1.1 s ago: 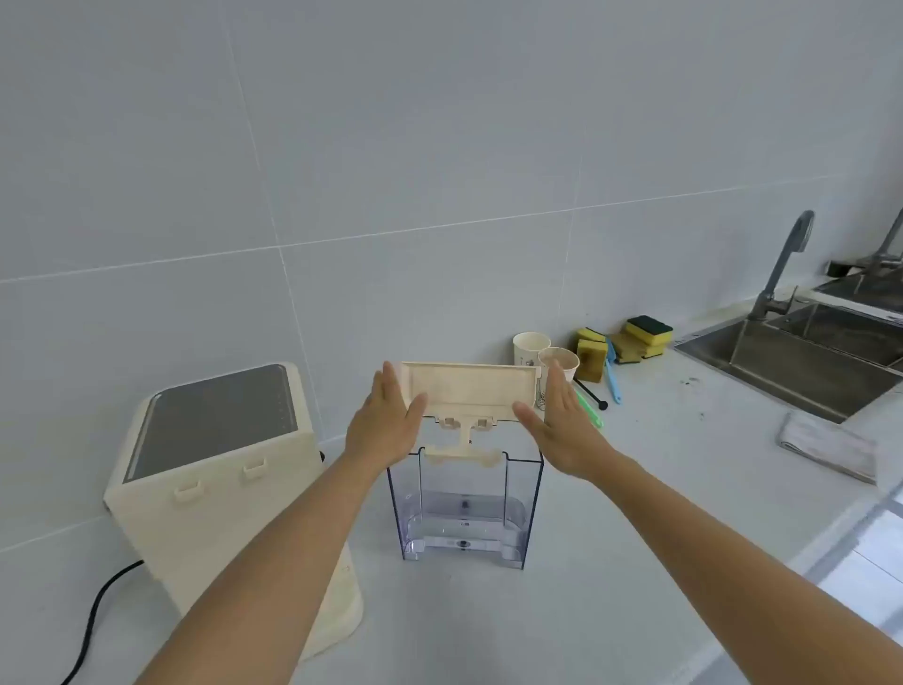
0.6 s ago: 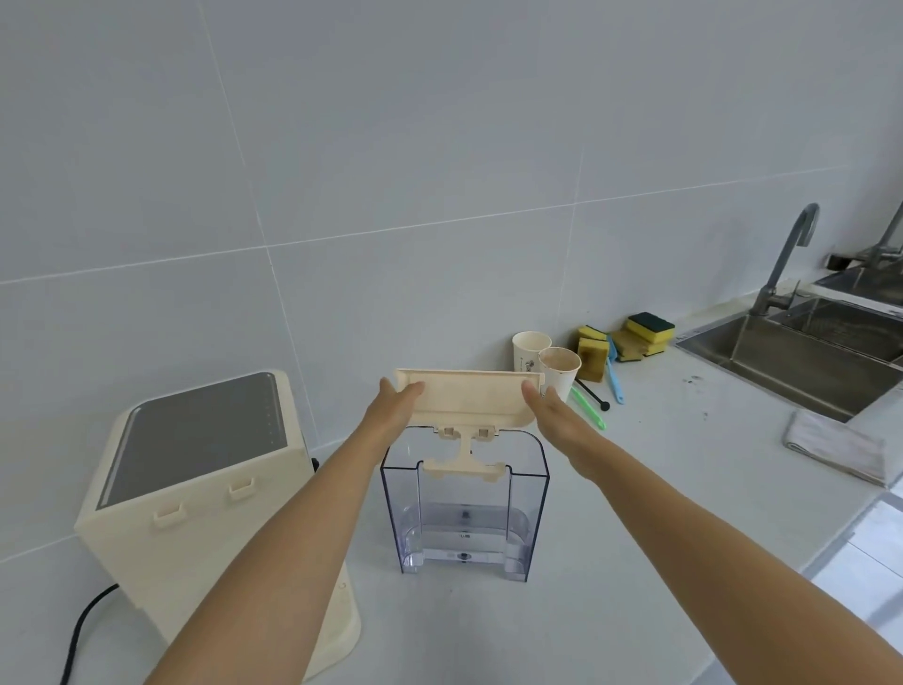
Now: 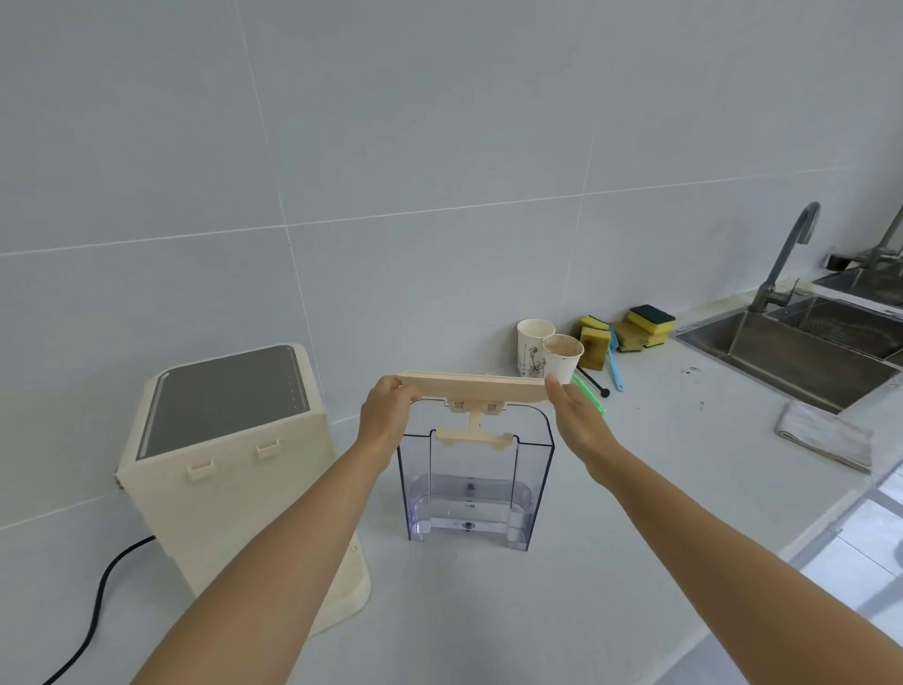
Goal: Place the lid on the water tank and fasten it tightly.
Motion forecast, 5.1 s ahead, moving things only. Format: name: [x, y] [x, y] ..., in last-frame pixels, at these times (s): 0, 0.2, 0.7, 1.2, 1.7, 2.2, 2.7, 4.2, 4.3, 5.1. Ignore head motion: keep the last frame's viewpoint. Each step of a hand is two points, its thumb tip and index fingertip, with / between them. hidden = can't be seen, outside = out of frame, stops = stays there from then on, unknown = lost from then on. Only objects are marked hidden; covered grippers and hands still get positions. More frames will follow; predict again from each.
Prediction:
cream plastic tank lid: [473, 387] [472, 400] [475, 418] [476, 418] [472, 418] [478, 429] [477, 432] [469, 439] [470, 438] [484, 441]
clear plastic water tank: [473, 484] [473, 484] [473, 484] [474, 487] [473, 487] [475, 496] [481, 518] [476, 512] [477, 511] [482, 519]
left hand: [414, 392]/[416, 390] [411, 419]/[412, 398] [411, 463]/[395, 413] [432, 425]/[403, 447] [437, 420]/[413, 442] [438, 402]/[432, 413] [444, 392]/[456, 405] [454, 483]/[468, 447] [443, 470]/[453, 432] [440, 496]/[389, 410]
right hand: [548, 374]/[540, 383] [542, 403]/[542, 411] [543, 433]/[538, 436] [547, 391]/[565, 385] [519, 407]/[516, 413] [501, 441]/[534, 451] [482, 445]/[510, 471] [498, 409]/[488, 394] [511, 409]/[497, 388] [527, 461]/[561, 406]

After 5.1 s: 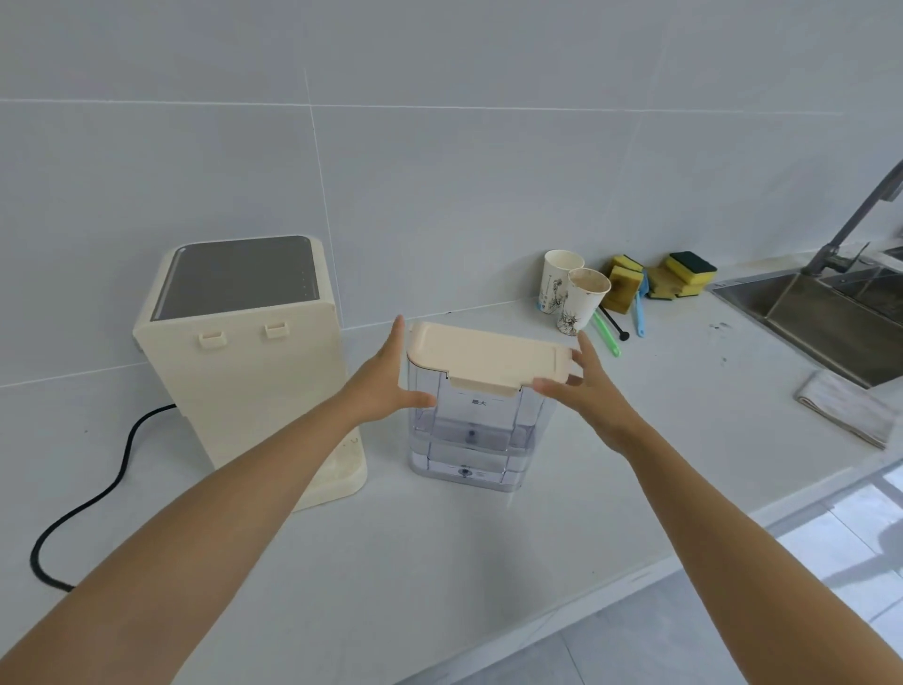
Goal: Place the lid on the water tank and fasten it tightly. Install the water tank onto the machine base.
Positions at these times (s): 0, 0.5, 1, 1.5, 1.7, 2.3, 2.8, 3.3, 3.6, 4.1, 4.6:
cream plastic tank lid: [490, 356] [487, 358] [409, 350] [338, 311] [327, 299] [246, 299] [244, 316] [253, 330] [257, 335] stops
clear plastic water tank: [477, 428] [477, 425] [405, 422] [345, 400] [335, 394] [262, 397] [255, 403] [262, 414] [264, 419] stops
left hand: [439, 401]/[399, 314] [439, 429]/[416, 369] [365, 433]/[336, 379] [300, 428]/[264, 377] [287, 427]/[262, 374] [211, 430]/[194, 388] [210, 435]/[187, 400] [216, 449]/[206, 404] [218, 450]/[204, 405] [220, 453]/[220, 406] [219, 452]/[221, 410]
right hand: [529, 379]/[575, 333] [505, 452]/[527, 396] [438, 447]/[457, 403] [394, 420]/[402, 368] [389, 417]/[396, 361] [321, 419]/[319, 368] [310, 425]/[325, 368] [314, 436]/[327, 381] [313, 441]/[326, 386] stops

